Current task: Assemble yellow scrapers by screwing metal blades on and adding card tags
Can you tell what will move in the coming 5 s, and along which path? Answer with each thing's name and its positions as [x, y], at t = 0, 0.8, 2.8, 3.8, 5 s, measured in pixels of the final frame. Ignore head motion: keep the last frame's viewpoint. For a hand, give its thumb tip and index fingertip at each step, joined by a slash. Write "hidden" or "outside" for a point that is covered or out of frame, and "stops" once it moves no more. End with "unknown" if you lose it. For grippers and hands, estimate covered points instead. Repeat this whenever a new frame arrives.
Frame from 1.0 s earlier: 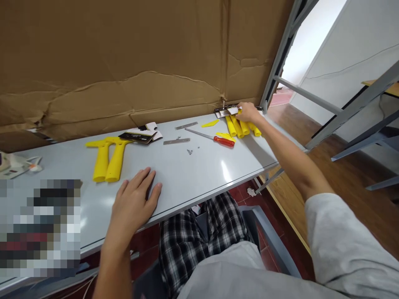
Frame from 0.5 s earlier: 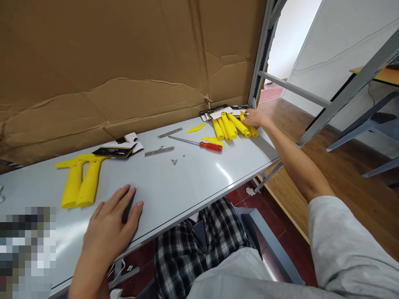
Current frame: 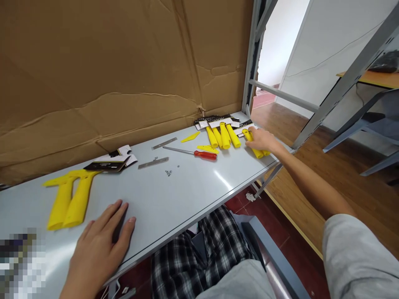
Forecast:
bunch of tagged yellow scrapers: [217, 135] [217, 135] [231, 105] [231, 132] [219, 136]
tagged yellow scraper: [253, 145] [261, 140] [245, 143] stops
tagged yellow scraper: [262, 148] [270, 141] [254, 146] stops
right hand: [247, 143]/[251, 132] [255, 135]/[258, 127] [225, 109]/[230, 89] [227, 130]/[226, 119] [227, 124]/[236, 118]

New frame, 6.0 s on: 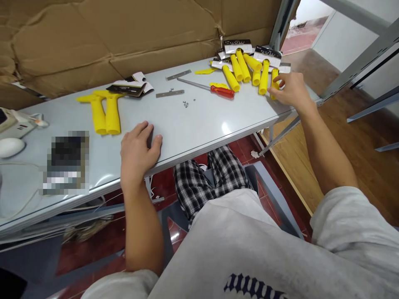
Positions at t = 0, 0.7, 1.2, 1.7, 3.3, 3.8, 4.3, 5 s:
yellow scraper handle: [112, 113] [112, 113] [112, 113] [112, 113] [114, 119] [97, 108] [115, 109] [142, 112]
tagged yellow scraper: [275, 83] [270, 75] stops
left hand: [160, 135]/[153, 126] [162, 136]/[155, 124] [160, 134]/[158, 126] [159, 131]/[158, 127] [128, 97]/[124, 97] [108, 96]/[92, 83] unknown
right hand: [269, 90]/[273, 84] [274, 69]/[274, 66] [219, 107]/[218, 104] [189, 103]/[191, 99] [195, 78]/[191, 76] [197, 61]/[198, 64] [206, 57]/[203, 60] [202, 67]/[201, 68]

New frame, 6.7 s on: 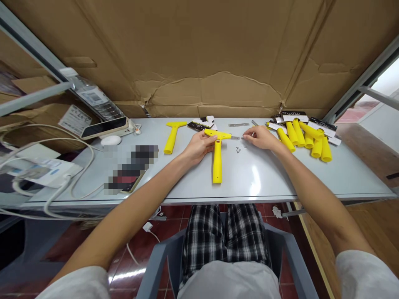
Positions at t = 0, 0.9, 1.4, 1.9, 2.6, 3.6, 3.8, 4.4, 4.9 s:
yellow scraper handle: [217, 156] [211, 150] [212, 154] [213, 157] [216, 157] [221, 164] stops
metal scraper blade: [232, 138] [229, 140] [237, 125] [238, 126] [236, 126] [223, 135] [224, 132] [220, 137] [219, 134]
left hand: [220, 137]/[216, 134] [211, 130]/[208, 128] [215, 133]/[213, 130] [219, 137]/[215, 134] [220, 137]/[216, 134] [225, 142]/[224, 139] stops
right hand: [246, 137]/[244, 138] [239, 140]/[242, 141] [248, 129]/[247, 131] [248, 129]/[247, 131] [248, 129]/[245, 130] [234, 136]/[233, 140] [235, 131]/[236, 136] [229, 144]/[227, 143] [229, 144]/[229, 139]

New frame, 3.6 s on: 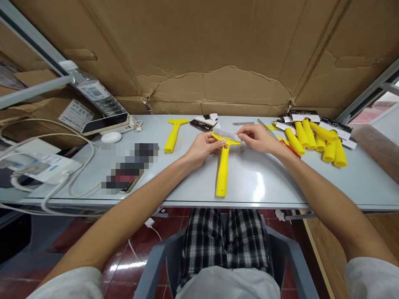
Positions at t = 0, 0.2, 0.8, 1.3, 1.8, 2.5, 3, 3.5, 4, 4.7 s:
yellow scraper handle: [223, 165] [223, 165] [221, 165] [220, 166] [220, 166] [214, 168] [221, 160] [221, 160] [222, 162] [223, 165]
metal scraper blade: [227, 135] [228, 131] [223, 136] [222, 134] [230, 132] [229, 133] [231, 128] [228, 126] [225, 130] [223, 132]
left hand: [229, 142]/[227, 138] [228, 142]/[226, 139] [228, 141]/[226, 139] [228, 140]/[225, 138] [230, 142]/[226, 139] [228, 137]/[224, 137] [224, 132]/[219, 129] [224, 132]/[220, 131] [227, 135]/[222, 132] [227, 137]/[223, 135]
right hand: [238, 136]/[237, 140] [240, 130]/[241, 135] [233, 144]/[231, 142] [233, 144]/[233, 139] [243, 142]/[236, 138] [231, 131]/[232, 137] [245, 126]/[248, 116] [240, 127]/[242, 127] [237, 130]/[239, 128] [232, 134]/[236, 135]

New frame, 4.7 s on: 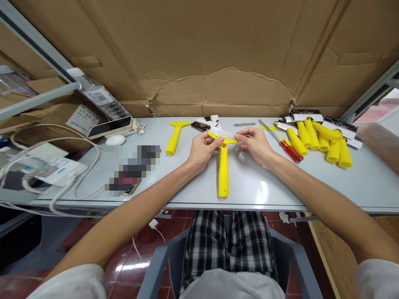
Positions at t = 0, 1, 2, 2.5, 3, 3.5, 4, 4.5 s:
yellow scraper handle: [224, 166] [210, 170] [218, 168] [220, 167] [231, 167] [231, 165] [228, 169] [224, 170]
left hand: [228, 138]/[224, 136] [221, 136]/[216, 138] [217, 131]/[218, 131] [217, 131]/[215, 129] [221, 136]/[219, 131] [217, 133]/[213, 127] [216, 134]/[209, 129] [225, 139]/[224, 143]
right hand: [232, 136]/[237, 136] [224, 140]/[228, 142] [231, 140]/[235, 138] [233, 138]/[236, 136] [236, 135]/[238, 133] [235, 135]/[234, 138] [236, 139]/[233, 142] [232, 141]/[232, 143]

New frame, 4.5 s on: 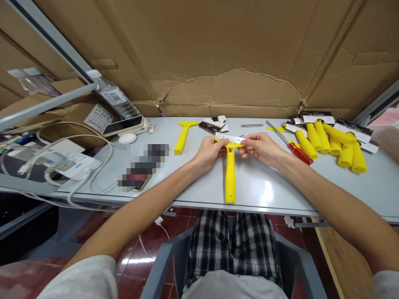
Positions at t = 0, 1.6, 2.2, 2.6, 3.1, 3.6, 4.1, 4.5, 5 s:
yellow scraper handle: [231, 170] [221, 164] [221, 164] [221, 164] [221, 164] [221, 163] [222, 164] [222, 167] [223, 167]
yellow plastic clamp plate: hidden hidden hidden [294, 144] [279, 147] [264, 175] [266, 141] [244, 131] [238, 129]
red-handled screwdriver: [291, 145] [291, 145] [272, 157] [260, 164] stops
left hand: [232, 140]/[231, 143] [223, 133]/[222, 136] [223, 133]/[223, 137] [223, 133]/[222, 136] [224, 134]/[222, 136] [223, 133]/[222, 136] [224, 134]/[224, 137] [227, 136]/[226, 139] [227, 136]/[226, 139]

